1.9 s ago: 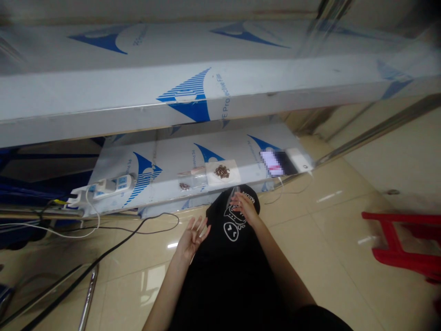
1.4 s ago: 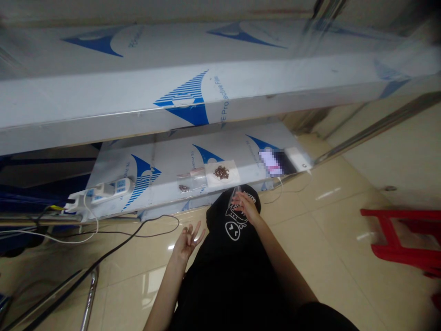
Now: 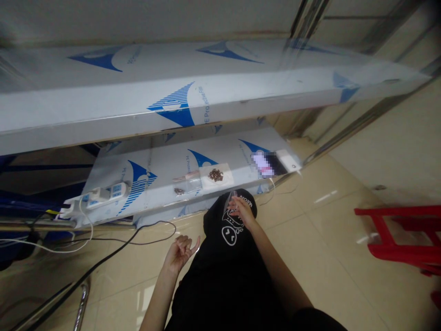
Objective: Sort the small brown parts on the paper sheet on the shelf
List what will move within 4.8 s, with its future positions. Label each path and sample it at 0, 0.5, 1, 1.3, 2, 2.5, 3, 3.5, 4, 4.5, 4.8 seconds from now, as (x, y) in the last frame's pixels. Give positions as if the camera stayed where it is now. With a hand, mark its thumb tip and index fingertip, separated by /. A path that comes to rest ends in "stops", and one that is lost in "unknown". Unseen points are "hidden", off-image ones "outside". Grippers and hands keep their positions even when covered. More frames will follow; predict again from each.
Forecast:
small clear plastic zip bag: (233, 208) (231, 206) (229, 204) (228, 203) (207, 216) (207, 219) (211, 228) (210, 222) (208, 215) (206, 211) (206, 210)
left hand: (186, 238)/(177, 244) (189, 237)/(184, 228) (189, 236)/(183, 230) (189, 231)/(181, 232) (205, 214)/(208, 217) (207, 213)/(206, 223) (212, 220)/(210, 231) (210, 218)/(211, 228) (210, 216)/(214, 220) (205, 212)/(207, 220) (201, 216)/(203, 222)
right hand: (234, 200)/(232, 198) (231, 197)/(230, 196) (230, 195)/(229, 194) (230, 195)/(228, 194) (207, 212)/(205, 214) (207, 216)/(207, 226) (211, 229)/(210, 233) (212, 225)/(210, 226) (211, 215)/(209, 221) (211, 210)/(209, 210) (213, 212)/(208, 199)

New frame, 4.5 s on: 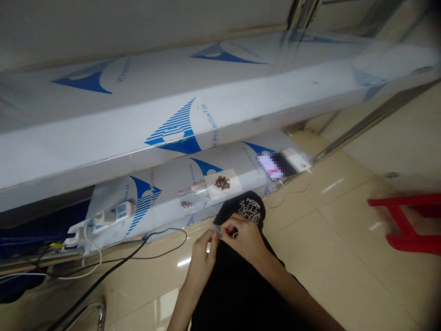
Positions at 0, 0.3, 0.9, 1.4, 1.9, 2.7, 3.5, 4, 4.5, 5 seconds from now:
small clear plastic zip bag: (220, 233) (219, 230) (220, 221) (224, 180) (227, 176) (229, 244) (222, 236) (221, 226) (220, 225) (216, 234)
left hand: (219, 235)/(223, 242) (215, 238)/(218, 245) (207, 225)/(208, 233) (199, 227)/(204, 235) (207, 226)/(208, 222) (217, 232)/(218, 234) (208, 229)/(211, 228) (212, 215)/(213, 214) (209, 217)/(210, 220) (208, 225)/(209, 229)
right hand: (226, 230)/(224, 231) (227, 230)/(220, 217) (225, 208)/(221, 211) (231, 173)/(231, 173) (237, 169)/(235, 168) (229, 223)/(226, 226) (225, 223)/(223, 227) (217, 213)/(216, 215) (218, 208)/(220, 217) (209, 220)/(213, 225)

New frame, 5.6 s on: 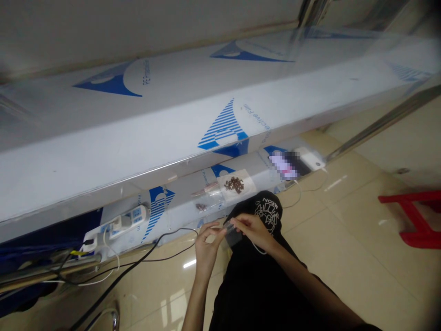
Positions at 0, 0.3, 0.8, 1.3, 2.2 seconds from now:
small clear plastic zip bag: (233, 234) (229, 228) (220, 230) (211, 189) (211, 189)
left hand: (224, 231)/(223, 236) (219, 227)/(222, 224) (212, 230)/(213, 228) (208, 229)/(210, 223) (203, 210)/(204, 204)
right hand: (233, 220)/(233, 228) (226, 218)/(229, 223) (222, 234)/(223, 235) (214, 192)/(214, 189) (243, 211)/(239, 207)

